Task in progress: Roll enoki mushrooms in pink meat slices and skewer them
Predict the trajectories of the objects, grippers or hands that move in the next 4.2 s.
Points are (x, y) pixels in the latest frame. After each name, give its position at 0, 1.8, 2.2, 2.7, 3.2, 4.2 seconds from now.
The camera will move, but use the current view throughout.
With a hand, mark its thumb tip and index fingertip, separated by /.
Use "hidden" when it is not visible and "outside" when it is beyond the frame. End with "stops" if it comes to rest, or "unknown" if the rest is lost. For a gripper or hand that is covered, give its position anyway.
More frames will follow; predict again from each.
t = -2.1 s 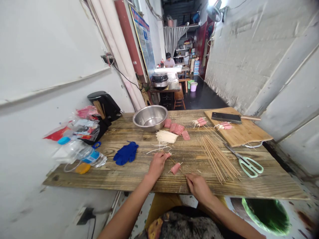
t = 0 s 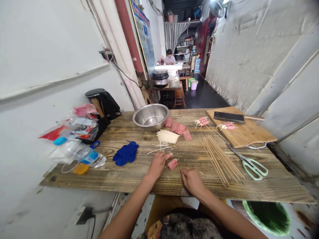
bamboo skewer with meat roll: (173, 164) (207, 143) stops
pink meat and enoki roll: (168, 155) (205, 139) stops
pink meat slice: (187, 135) (187, 134) (188, 135) (187, 133) (176, 150) (175, 164)
right hand: (183, 173)/(180, 177) (191, 140)/(189, 141) (189, 141)/(187, 141) (185, 138)/(187, 134) (181, 155)/(180, 156) (174, 142)/(176, 142)

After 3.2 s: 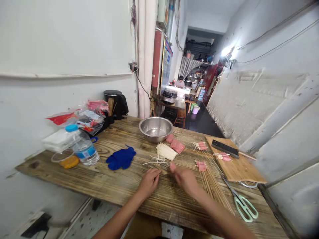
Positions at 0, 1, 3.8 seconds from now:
pink meat slice: (173, 167) (169, 182) (169, 181)
small bunch of enoki mushrooms: hidden (170, 157) (168, 182)
left hand: (159, 174)/(164, 172) (159, 174)/(164, 172) (166, 183)/(169, 182)
right hand: (177, 174)/(175, 175) (172, 158)/(173, 160) (167, 186)/(168, 182)

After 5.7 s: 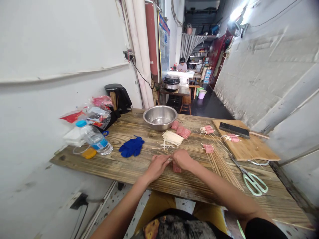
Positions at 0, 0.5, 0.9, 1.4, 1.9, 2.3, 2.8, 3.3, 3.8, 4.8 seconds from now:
left hand: (168, 161)/(172, 157) (175, 157)/(177, 162) (175, 153)/(179, 152) (175, 160)/(180, 159) (177, 162)/(179, 163) (177, 168)/(179, 168) (176, 168)/(178, 169) (178, 169)/(180, 169) (178, 169)/(180, 170) (178, 164)/(179, 164)

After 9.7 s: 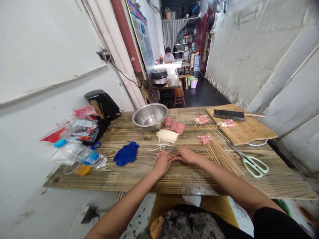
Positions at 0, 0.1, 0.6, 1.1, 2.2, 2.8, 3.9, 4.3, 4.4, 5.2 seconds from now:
bamboo skewer with meat roll: (206, 141) (206, 141) (206, 141) (206, 141) (207, 141) (197, 145) (183, 170) stops
pink meat and enoki roll: (204, 137) (204, 137) (204, 137) (204, 137) (205, 138) (194, 140) (181, 165) stops
left hand: (176, 158)/(177, 159) (175, 158)/(177, 157) (175, 159)/(178, 158) (176, 158)/(177, 156) (177, 157)/(181, 154) stops
right hand: (174, 159)/(177, 160) (176, 159)/(177, 159) (176, 157)/(178, 158) (175, 156)/(180, 158) (212, 147)/(213, 148) (208, 152)/(206, 155) (192, 179)/(191, 182) (192, 179)/(191, 183) (192, 179)/(191, 182) (191, 176)/(189, 180)

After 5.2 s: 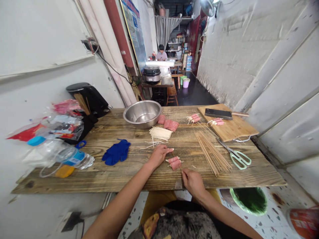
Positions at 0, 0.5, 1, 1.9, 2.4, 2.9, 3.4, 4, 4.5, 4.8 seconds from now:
bamboo skewer with meat roll: (176, 165) (174, 161) (174, 158) (176, 160) stops
bamboo skewer: hidden hidden hidden (209, 160) (194, 162) (187, 176) stops
left hand: (171, 151)/(173, 150) (170, 150)/(173, 151) (170, 151)/(172, 154) (174, 158)/(175, 153) stops
right hand: (183, 171)/(181, 175) (181, 167)/(180, 170) (181, 165)/(181, 168) (213, 154)/(214, 157) (204, 173)/(198, 166) (201, 195)/(191, 184) (199, 195)/(192, 185) stops

